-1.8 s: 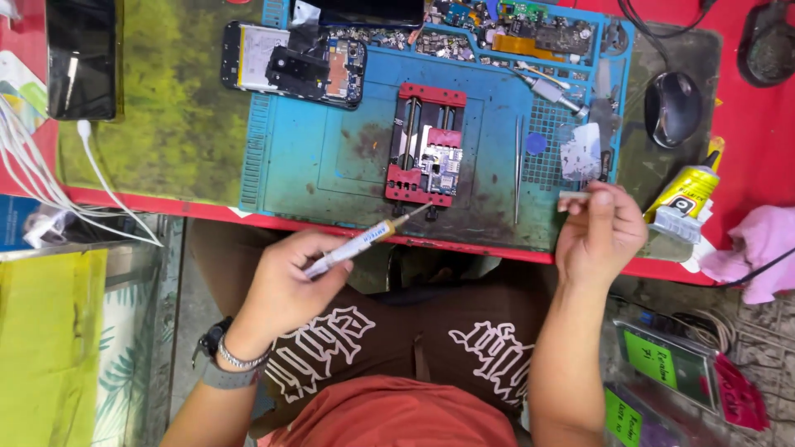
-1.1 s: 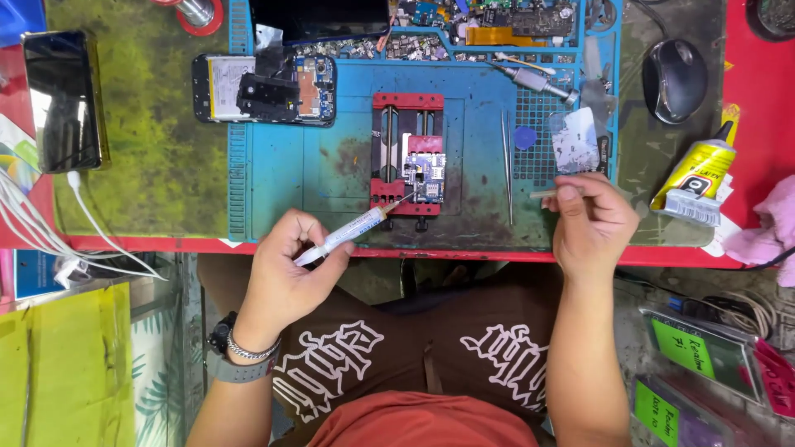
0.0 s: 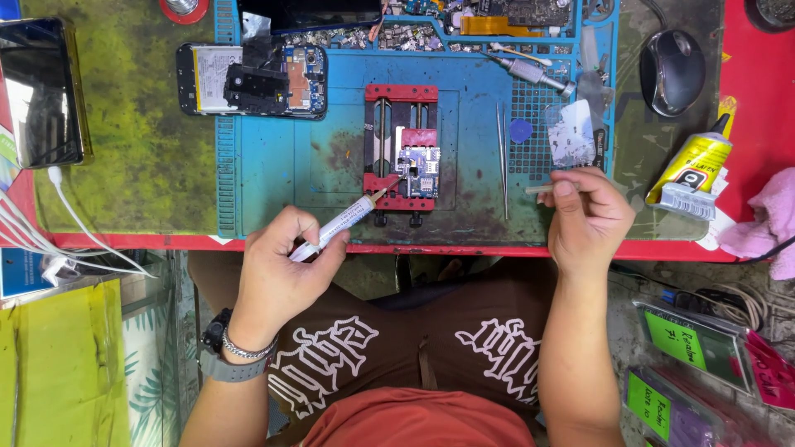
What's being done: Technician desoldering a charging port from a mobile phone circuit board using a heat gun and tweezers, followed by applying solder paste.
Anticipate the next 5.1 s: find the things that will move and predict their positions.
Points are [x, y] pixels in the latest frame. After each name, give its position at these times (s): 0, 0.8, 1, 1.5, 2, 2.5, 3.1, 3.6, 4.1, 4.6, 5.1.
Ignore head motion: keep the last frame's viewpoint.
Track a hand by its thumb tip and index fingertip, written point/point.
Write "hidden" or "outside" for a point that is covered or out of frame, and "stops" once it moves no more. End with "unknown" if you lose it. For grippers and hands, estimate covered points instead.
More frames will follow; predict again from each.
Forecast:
white flux syringe: [340, 223] [341, 219] [342, 218] [343, 219] [343, 223] [343, 226] [296, 231] [307, 265] [317, 272] [272, 241] [196, 183]
translucent needle cap: [538, 190] [538, 190] [538, 190] [537, 189] [538, 189] [538, 189] [547, 182] [449, 218] [433, 232] [339, 192] [237, 130]
left hand: [340, 235]/[309, 247] [342, 230]/[312, 244] [343, 230]/[313, 243] [344, 230]/[314, 244] [345, 233]/[315, 247] [346, 236]/[315, 252] [297, 248]/[274, 231] [298, 293]/[287, 267] [305, 301]/[295, 277] [268, 265]/[254, 248] [188, 208]/[178, 196]
right hand: [560, 180]/[556, 175] [559, 180]/[556, 175] [560, 181]/[556, 176] [558, 179]/[554, 175] [558, 179]/[555, 174] [559, 180]/[556, 175] [571, 183]/[566, 175] [467, 226]/[461, 216] [445, 236]/[438, 230] [417, 239]/[421, 193] [517, 213]/[514, 192]

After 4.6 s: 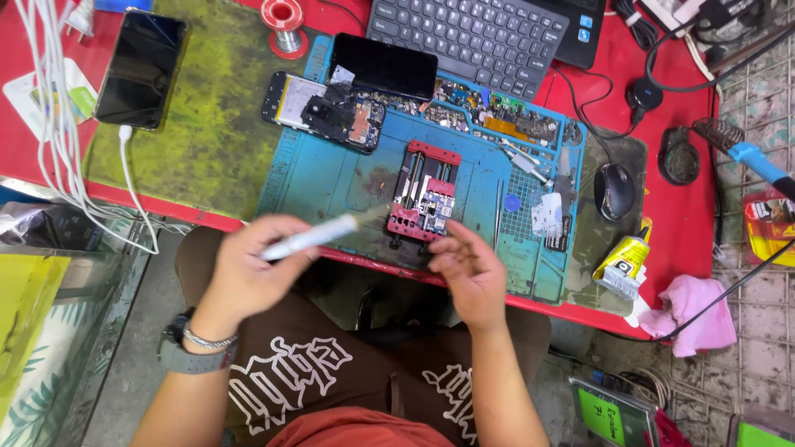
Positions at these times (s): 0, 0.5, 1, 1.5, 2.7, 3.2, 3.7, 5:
white flux syringe: [311, 237] [253, 176] [251, 183] [260, 172] [248, 175] stops
translucent needle cap: [376, 212] [301, 146] [304, 152] [307, 153] stops
metal tweezers: [498, 214] [498, 214] [498, 214] [498, 214] [498, 214] [498, 214] hidden [385, 190]
black hot air gun: hidden hidden hidden hidden hidden [727, 277] [746, 361] [566, 133]
left hand: [315, 251]/[311, 233] [250, 192]/[250, 179] [241, 196]/[244, 172] [266, 196]/[263, 174] [332, 193]/[328, 184] [493, 265]/[491, 266] [504, 264]/[510, 269] [390, 197]/[391, 191]
right hand: [441, 257]/[449, 224] [512, 259]/[510, 243] [546, 262]/[544, 249] [557, 252]/[554, 240] unknown

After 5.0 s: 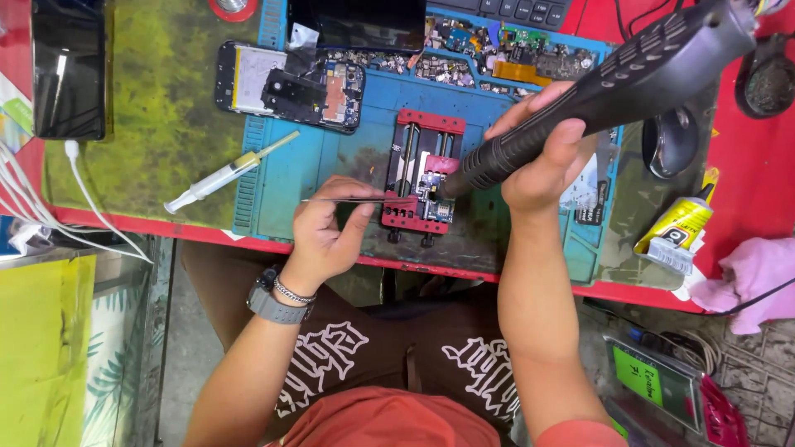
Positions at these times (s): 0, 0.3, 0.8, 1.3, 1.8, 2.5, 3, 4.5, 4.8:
metal tweezers: [358, 200] [366, 200] [363, 197] [363, 195] [366, 196] [362, 178] stops
black hot air gun: [596, 104] [599, 100] [584, 128] [583, 167] [589, 142] [589, 131] [588, 141] stops
left hand: [368, 202]/[370, 194] [375, 204]/[375, 193] [374, 198]/[370, 194] [376, 196]/[373, 190] [377, 198]/[375, 192] [370, 181]/[362, 172] [374, 187]/[367, 178] stops
right hand: [580, 124]/[531, 110] [556, 120]/[553, 90] [549, 164]/[520, 122] [528, 210]/[528, 143] [548, 179]/[533, 128] [550, 151]/[542, 115] [537, 163]/[529, 126] stops

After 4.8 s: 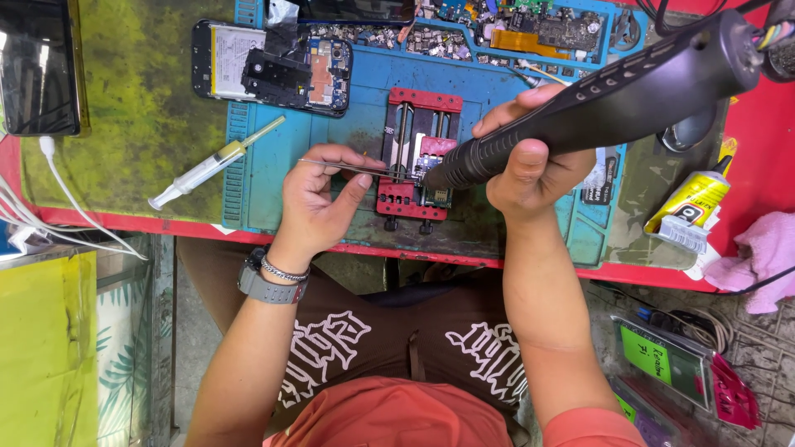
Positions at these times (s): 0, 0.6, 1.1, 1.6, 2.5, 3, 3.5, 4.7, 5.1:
metal tweezers: [356, 169] [353, 169] hidden hidden hidden [297, 181] [341, 175] [344, 175] [348, 177]
black hot air gun: [591, 115] [595, 113] [593, 106] [593, 105] [590, 112] [596, 112] [586, 121] [556, 57] [557, 62]
left hand: [367, 175]/[359, 164] [359, 173]/[357, 164] [291, 249]/[318, 248] [253, 207]/[268, 209] [320, 280]/[341, 279] [315, 187]/[316, 176] [355, 178]/[353, 166] [360, 177]/[359, 169] [365, 178]/[363, 170]
right hand: [532, 145]/[523, 102] [540, 141]/[529, 100] [560, 135]/[538, 85] [557, 134]/[534, 86] [547, 139]/[532, 96] [558, 142]/[540, 94] [554, 157]/[541, 102] [512, 80]/[497, 51] [513, 86]/[496, 61]

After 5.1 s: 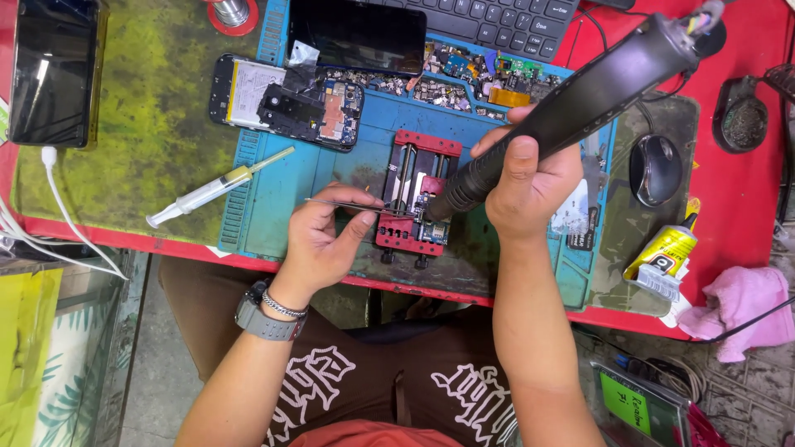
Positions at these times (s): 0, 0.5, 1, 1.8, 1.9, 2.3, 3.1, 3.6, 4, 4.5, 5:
black hot air gun: [563, 120] [571, 135] [572, 135] [580, 143] [579, 145] [585, 146] [584, 152] stops
right hand: [524, 137]/[507, 114] [538, 147]/[517, 124] [545, 154]/[522, 126] [548, 162]/[528, 132] [546, 164]/[528, 132] [552, 165]/[533, 133] [552, 170]/[535, 135] [547, 174]/[530, 140] stops

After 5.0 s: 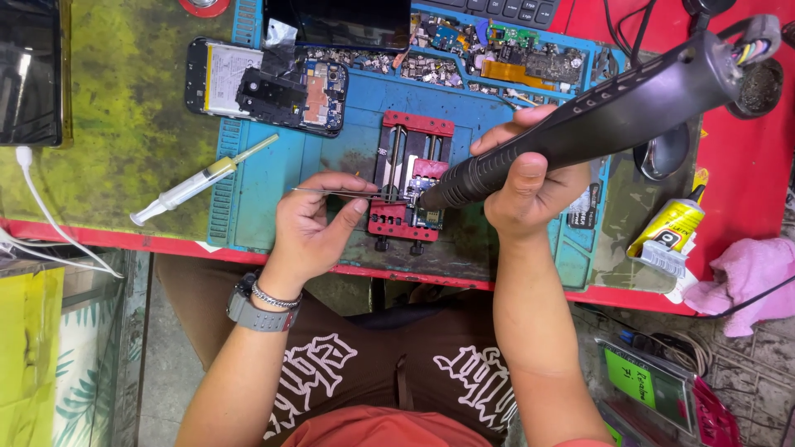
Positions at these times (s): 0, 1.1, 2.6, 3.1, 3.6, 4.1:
metal tweezers: [350, 194] [351, 193] [337, 183] [337, 184] [330, 175] [330, 180]
black hot air gun: [578, 129] [583, 125] [595, 120] [587, 128] [587, 123] [592, 122]
left hand: [365, 196]/[364, 184] [364, 194]/[364, 182] [342, 183]/[337, 177] [339, 181]/[332, 182] [330, 172]/[315, 166] [338, 181]/[304, 178]
right hand: [541, 156]/[525, 117] [550, 146]/[528, 110] [565, 135]/[538, 105] [550, 147]/[530, 111] [548, 141]/[530, 108] [560, 139]/[536, 106]

